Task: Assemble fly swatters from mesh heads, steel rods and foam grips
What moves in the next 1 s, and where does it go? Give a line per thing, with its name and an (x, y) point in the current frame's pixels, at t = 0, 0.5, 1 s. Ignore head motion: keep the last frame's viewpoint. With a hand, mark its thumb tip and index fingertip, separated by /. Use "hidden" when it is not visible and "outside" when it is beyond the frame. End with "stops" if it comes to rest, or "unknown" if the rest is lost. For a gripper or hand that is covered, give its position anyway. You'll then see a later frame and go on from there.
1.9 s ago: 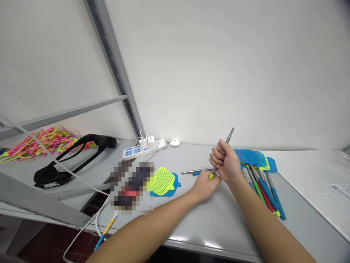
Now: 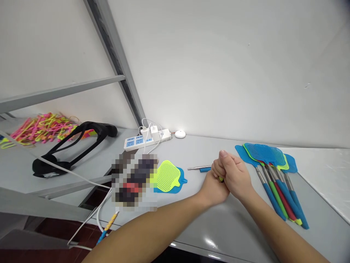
steel telescopic rod with lime green grip: (222, 176) (222, 173) (222, 162)
left hand: (233, 183)/(226, 180) (231, 174)/(224, 177) (231, 174)/(231, 177)
right hand: (221, 153)/(227, 172) (221, 150)/(226, 167) (214, 163)/(211, 164)

